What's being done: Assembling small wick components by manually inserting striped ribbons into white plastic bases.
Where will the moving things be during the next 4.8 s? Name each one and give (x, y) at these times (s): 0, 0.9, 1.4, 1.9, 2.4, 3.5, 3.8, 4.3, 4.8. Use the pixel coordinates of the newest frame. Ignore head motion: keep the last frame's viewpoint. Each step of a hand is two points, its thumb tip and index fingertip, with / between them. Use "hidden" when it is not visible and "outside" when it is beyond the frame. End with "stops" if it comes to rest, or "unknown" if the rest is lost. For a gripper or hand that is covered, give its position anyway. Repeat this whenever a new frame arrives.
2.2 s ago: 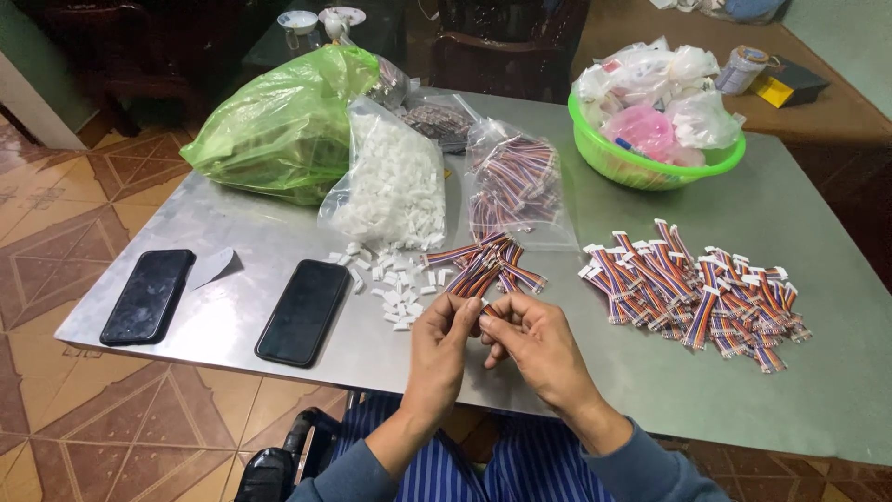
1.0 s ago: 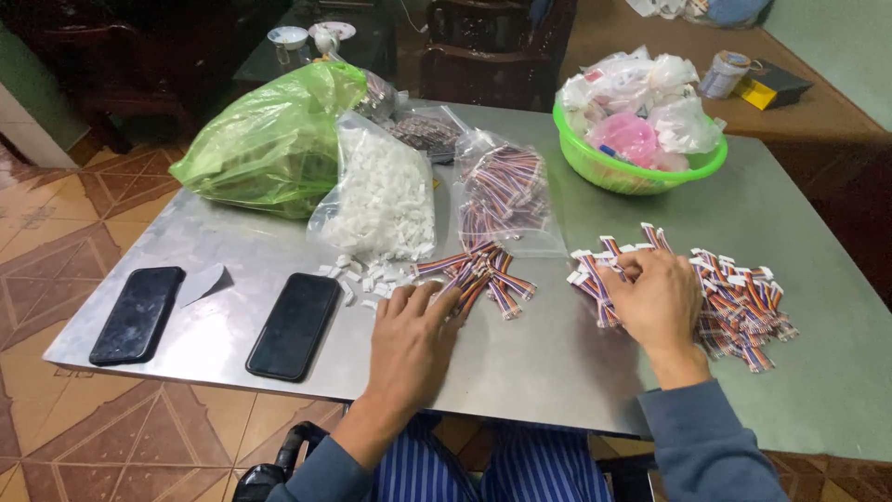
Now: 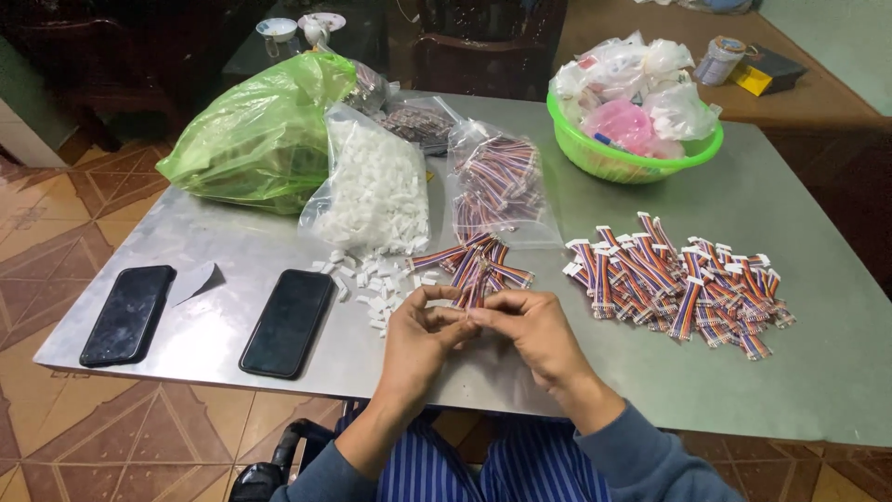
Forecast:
striped ribbon: (472, 293) (476, 308) (475, 293) (488, 319) (482, 345) (489, 332) (486, 317) (491, 318) (482, 352)
striped ribbon: hidden (513, 264) (533, 280) stops
left hand: (482, 325)/(463, 294) (481, 336)/(458, 286) (483, 325)/(450, 266) (497, 353)/(472, 279) (476, 312)/(473, 310) (490, 319)/(479, 313) (493, 324)/(493, 323) (493, 332)/(495, 340) (473, 309)/(473, 312)
right hand: (464, 315)/(468, 313) (515, 272)/(505, 276) (463, 315)/(467, 314) (476, 307)/(484, 309) (458, 330)/(467, 333) (476, 312)/(489, 324) (477, 310)/(483, 316) (486, 302)/(503, 315) (456, 335)/(470, 342)

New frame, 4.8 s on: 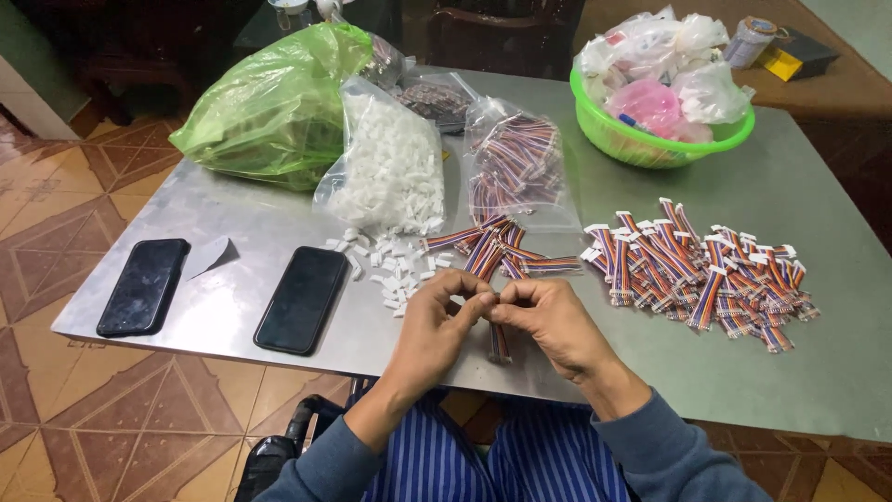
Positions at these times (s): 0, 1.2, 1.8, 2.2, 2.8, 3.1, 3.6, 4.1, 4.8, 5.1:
striped ribbon: (498, 335) (503, 287) (503, 290) (505, 288) (501, 294) stops
small white plastic base: hidden hidden hidden (426, 285) (483, 287) stops
left hand: (490, 291)/(490, 294) (474, 271)/(471, 260) (423, 283)/(423, 278) (443, 287)/(438, 278) (479, 287)/(484, 271) (480, 286)/(486, 274) (483, 289)/(487, 276) stops
right hand: (471, 317)/(486, 324) (494, 289)/(494, 294) (495, 292)/(495, 295) (499, 291)/(497, 295) (501, 296)/(500, 300) stops

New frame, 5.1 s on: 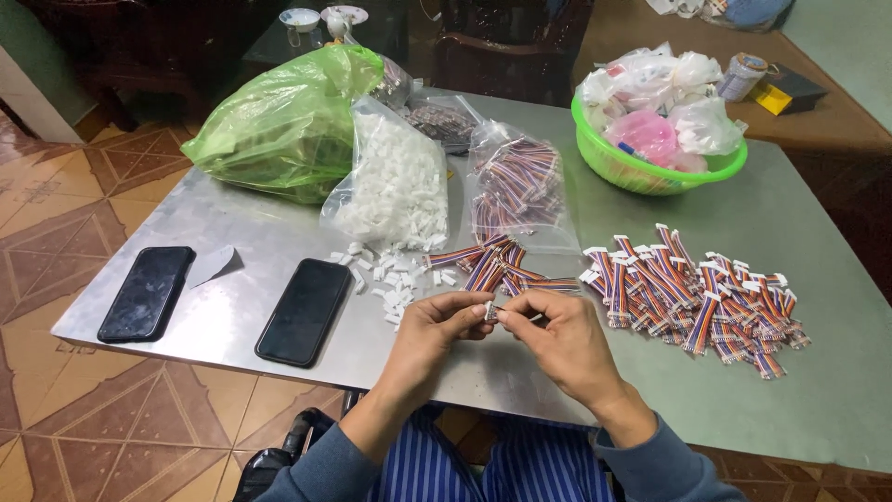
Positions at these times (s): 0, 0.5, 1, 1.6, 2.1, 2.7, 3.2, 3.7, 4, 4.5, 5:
right hand: (503, 313)/(499, 324) (509, 325)/(509, 335) (501, 326)/(501, 333) (508, 320)/(501, 327) (501, 331)/(506, 336) (492, 331)/(502, 329) (491, 331)/(505, 332) (504, 316)/(502, 320) (502, 317)/(498, 321) (497, 322)/(499, 329) (498, 325)/(498, 327)

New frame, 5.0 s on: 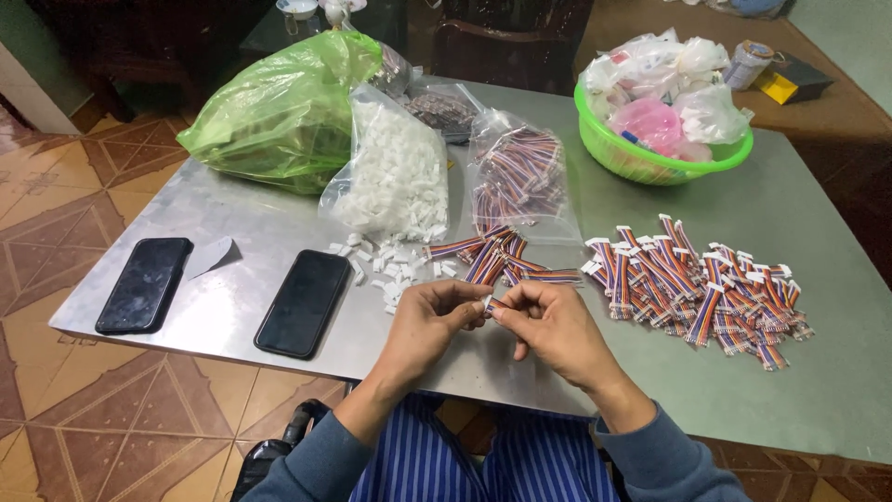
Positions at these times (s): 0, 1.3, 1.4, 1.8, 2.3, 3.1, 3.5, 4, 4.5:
striped ribbon: (499, 307) (503, 311) (503, 310) (510, 318) (509, 322) (514, 329) (511, 330) (511, 333) (502, 314)
left hand: (482, 306)/(489, 290) (479, 305)/(486, 288) (478, 304)/(485, 289) (477, 299)/(486, 282) (489, 312)/(492, 278) (489, 306)/(499, 274) (494, 314)/(499, 277) (494, 314)/(499, 277) (475, 303)/(488, 284)

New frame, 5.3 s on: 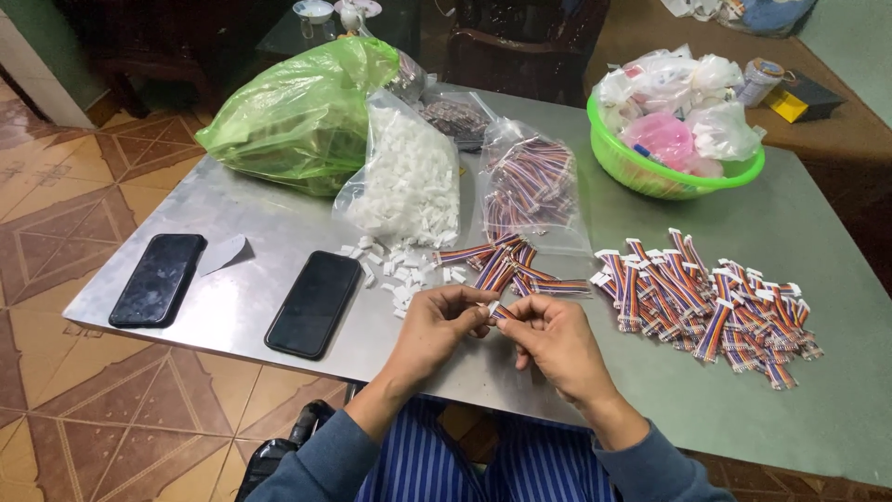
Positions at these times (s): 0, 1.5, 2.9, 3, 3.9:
left hand: (489, 311)/(496, 294) (493, 296)/(494, 310) (495, 299)/(490, 318) stops

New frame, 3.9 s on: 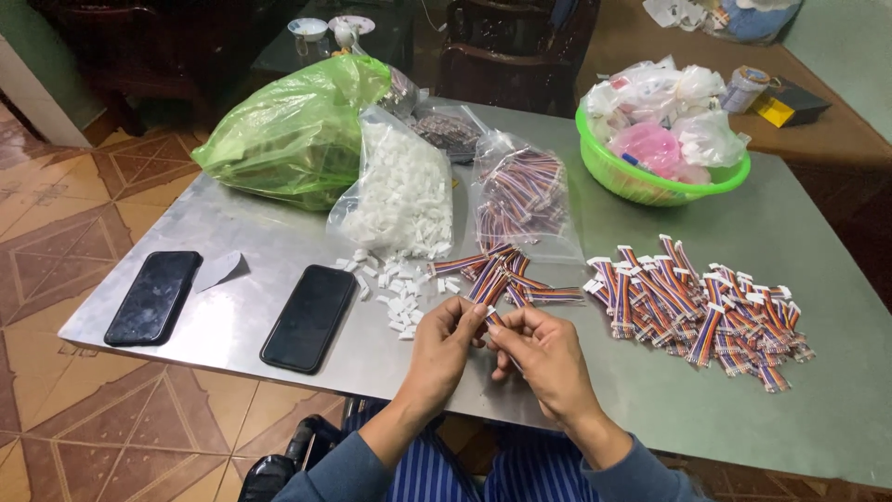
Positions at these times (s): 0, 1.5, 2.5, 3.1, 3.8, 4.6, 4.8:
striped ribbon: (503, 339) (516, 306) (645, 282) stops
striped ribbon: (555, 294) (555, 294) (555, 294) (543, 294) (494, 302) (503, 322) (504, 328)
small white plastic base: (491, 312) (525, 283) (656, 259) stops
left hand: (485, 305)/(483, 329) (506, 345)/(493, 292) (496, 324)/(498, 296) (491, 328)/(494, 287) (502, 330)/(504, 335) (507, 357)/(507, 359) (508, 362)/(509, 363)
right hand: (488, 328)/(492, 339) (498, 328)/(500, 333) (636, 271)/(661, 277) (549, 306)/(546, 312) (492, 326)/(492, 326) (495, 321)/(499, 326) (494, 317)/(500, 321)

